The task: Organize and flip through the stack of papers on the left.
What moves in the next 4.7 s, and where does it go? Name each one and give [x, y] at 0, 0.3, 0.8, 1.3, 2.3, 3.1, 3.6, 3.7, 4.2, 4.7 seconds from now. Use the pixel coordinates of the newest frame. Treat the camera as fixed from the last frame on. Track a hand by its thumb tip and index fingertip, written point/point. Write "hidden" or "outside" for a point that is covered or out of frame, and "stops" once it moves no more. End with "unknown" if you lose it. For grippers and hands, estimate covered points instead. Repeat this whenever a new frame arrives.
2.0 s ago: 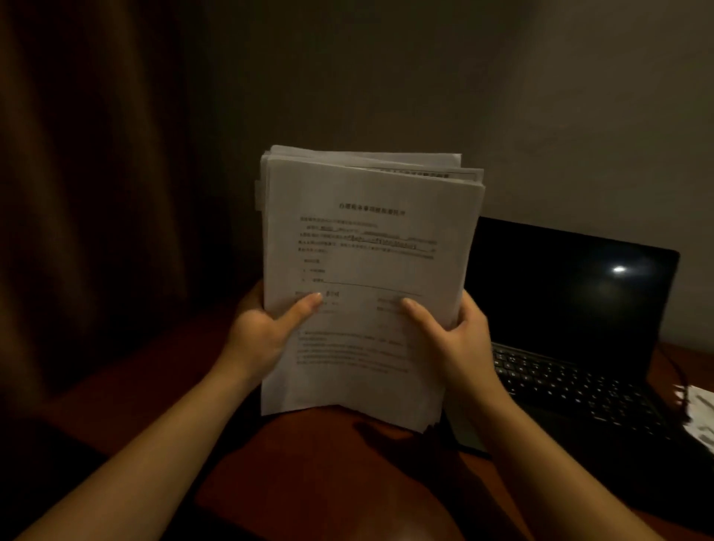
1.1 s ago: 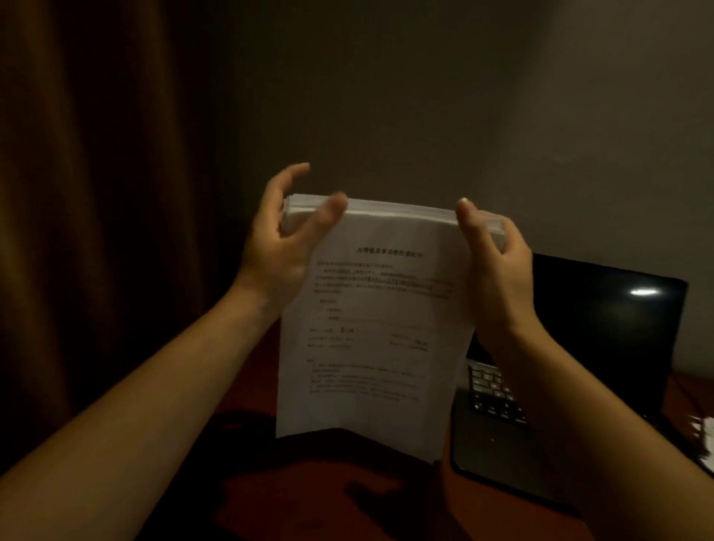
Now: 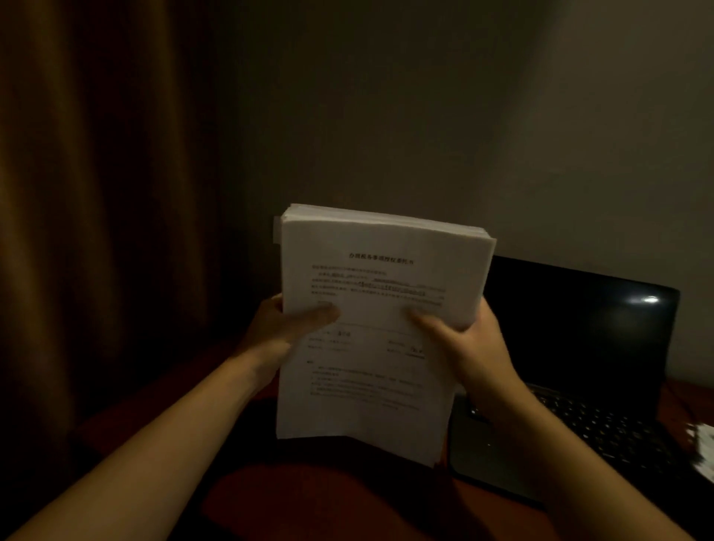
thick stack of printed documents: [377, 329] [380, 328] [379, 324] [367, 326] [353, 330] [353, 344] [351, 341] [351, 342] [320, 315] [347, 297]
left hand: [346, 317]/[332, 300] [347, 346]/[343, 329] [340, 358]/[331, 339] [299, 266]/[223, 204] [293, 325]/[280, 309] [281, 298]/[266, 283] [294, 313]/[282, 301] [296, 310]/[285, 303] [305, 250]/[302, 235] [312, 287]/[313, 289]
right hand: [412, 313]/[429, 282] [395, 368]/[408, 345] [393, 367]/[401, 350] [385, 314]/[378, 297] [410, 350]/[418, 331] [435, 313]/[444, 302] [436, 306]/[445, 296] [434, 305]/[443, 295] [355, 292]/[358, 268] [385, 298]/[392, 283]

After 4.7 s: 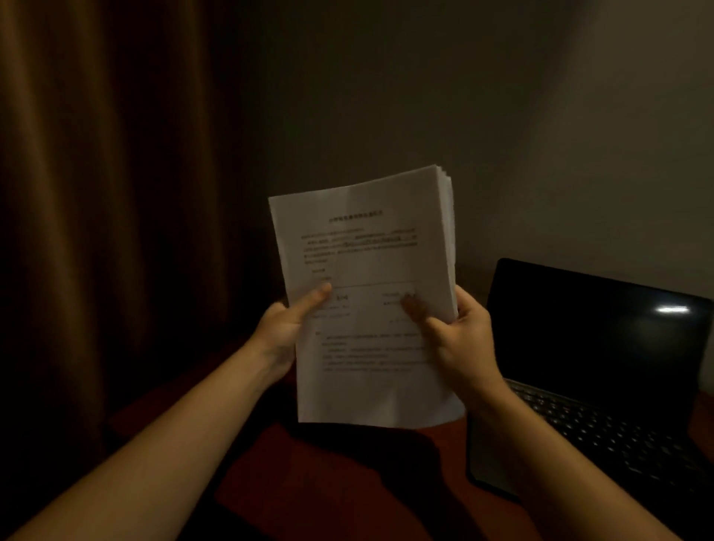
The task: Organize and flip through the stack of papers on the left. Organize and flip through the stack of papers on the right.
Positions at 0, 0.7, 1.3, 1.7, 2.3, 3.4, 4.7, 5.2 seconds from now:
thick stack of printed documents: [370, 301] [380, 317] [383, 317] [381, 313] [329, 345] [292, 341] [303, 345] [303, 345]
left hand: [337, 290]/[335, 292] [355, 317]/[344, 299] [356, 327]/[348, 311] [352, 323]/[347, 311] [308, 325]/[285, 294] [266, 327]/[280, 310] [486, 397]/[485, 361] outside
right hand: [408, 303]/[415, 289] [411, 327]/[434, 305] [410, 320]/[433, 299] [414, 322]/[429, 300] [373, 337]/[401, 313] [332, 353]/[351, 329] [519, 400]/[542, 378] outside

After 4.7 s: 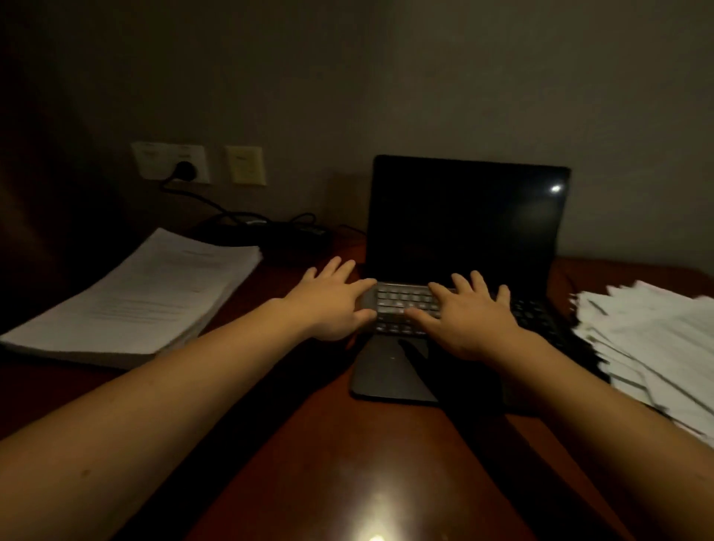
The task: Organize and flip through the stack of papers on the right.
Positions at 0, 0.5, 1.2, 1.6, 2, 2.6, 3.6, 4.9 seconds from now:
thin bunch of printed sheets with QR codes: [681, 340] [681, 340] outside outside [661, 342] [495, 297] [365, 336] [374, 358]
left hand: [376, 309]/[375, 272] [643, 361]/[628, 320] [713, 348]/[676, 341] outside [683, 348]/[686, 333] [470, 322]/[475, 309] [431, 396]/[401, 330] [407, 341]/[424, 296]
right hand: [406, 305]/[431, 277] [690, 360]/[694, 342] outside outside outside [633, 347]/[668, 307] [463, 349]/[466, 321] [448, 363]/[454, 303]

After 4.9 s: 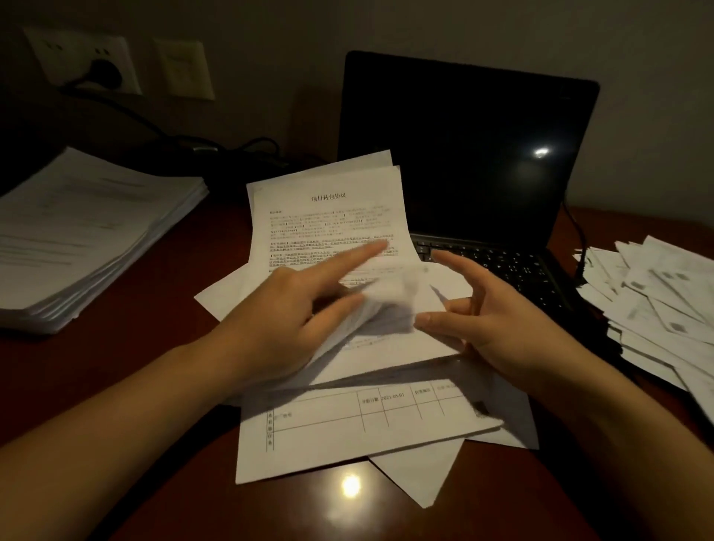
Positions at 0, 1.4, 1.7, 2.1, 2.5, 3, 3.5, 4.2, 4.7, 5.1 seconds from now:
thin bunch of printed sheets with QR codes: [340, 312] [344, 315] [346, 313] [344, 314] [348, 316] [372, 303] [390, 285] [389, 276] [398, 308] [432, 269]
left hand: [363, 296]/[387, 236] [365, 308]/[395, 285] [391, 374]/[394, 273] [388, 339]/[392, 265] [354, 311]/[394, 297] [379, 334]/[392, 285] [404, 366]/[412, 291] [404, 337]/[387, 209] [413, 369]/[424, 262] [310, 252]/[306, 219]
right hand: [415, 323]/[429, 249] [440, 310]/[451, 246] [451, 297]/[467, 251] [433, 297]/[447, 250] [470, 288]/[459, 266] [440, 319]/[466, 239] [473, 291]/[483, 215] [476, 244]/[463, 253] [448, 321]/[435, 288] [499, 278]/[492, 234]

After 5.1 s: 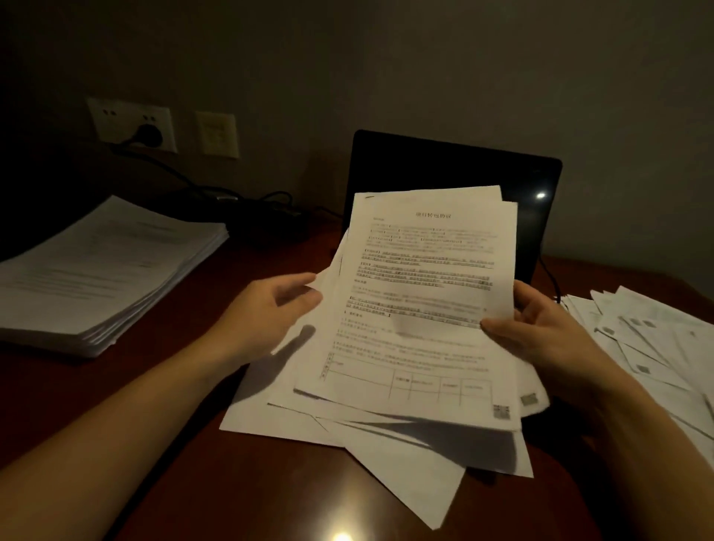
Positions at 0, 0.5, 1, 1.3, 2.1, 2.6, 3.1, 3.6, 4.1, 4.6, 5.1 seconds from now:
thin bunch of printed sheets with QR codes: [422, 310] [412, 242] [412, 217] [404, 213] [124, 249] [78, 266] [72, 267] stops
blank white sheet: [407, 474] [407, 474] [407, 474] [407, 474] [407, 474] [407, 474] [407, 474] [407, 474] [359, 420] [408, 386] [420, 396]
white sheet with a pen doodle: [273, 407] [273, 407] [273, 407] [273, 407] [273, 407] [273, 407] [273, 407] [273, 407] [273, 407] [278, 380] [282, 384]
left hand: [320, 293]/[316, 264] [331, 261]/[342, 239] [337, 243]/[323, 209] [332, 264]/[317, 227] [59, 248]/[54, 201] [17, 261]/[27, 220] [46, 256]/[42, 219] [227, 313]/[229, 266] [290, 317]/[288, 321] [301, 347]/[279, 345] [318, 314]/[313, 305]
right hand: [480, 320]/[474, 282] [474, 272]/[474, 252] [457, 234]/[515, 191] [422, 273]/[454, 234] [209, 265]/[192, 253] [151, 281]/[177, 254] [137, 270]/[180, 253] [333, 319]/[351, 297] [384, 347]/[418, 277] [458, 313]/[458, 314] [463, 315]/[462, 311]

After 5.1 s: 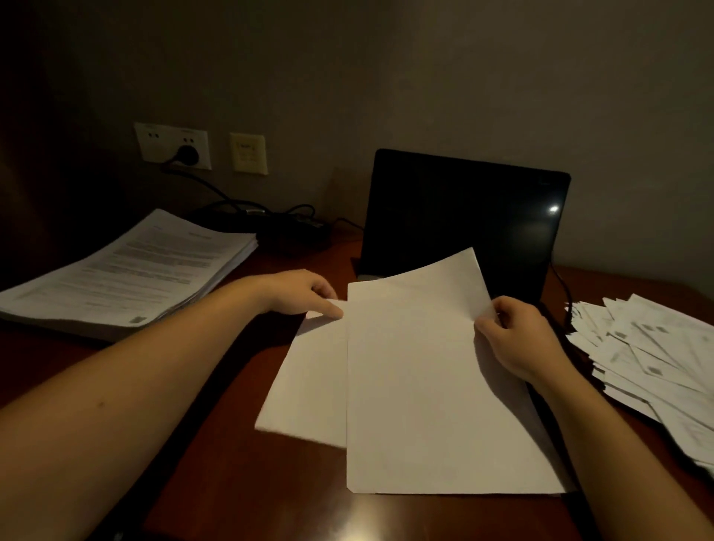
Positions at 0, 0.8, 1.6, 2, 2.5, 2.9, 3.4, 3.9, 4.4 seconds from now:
blank white sheet: [441, 385] [397, 374] [429, 362] [407, 445] [417, 463] [475, 155] hidden hidden hidden
white sheet with a pen doodle: [310, 379] [337, 475] [317, 254] [415, 330] [398, 336] [329, 224] [263, 287] [211, 250] [123, 267]
left hand: [344, 314]/[338, 307] [349, 312]/[333, 328] [275, 215]/[320, 215] [370, 311]/[370, 309] [356, 297]/[330, 279] [297, 209]/[279, 172] [240, 271]/[230, 248] [159, 244]/[143, 208] [80, 256]/[93, 222]
right hand: [479, 316]/[477, 313] [470, 319]/[468, 312] [490, 331]/[476, 327] [553, 292]/[484, 313] [452, 313]/[449, 284] [403, 219]/[427, 184] [335, 245]/[353, 215] [284, 246]/[286, 237] [202, 268]/[223, 248]

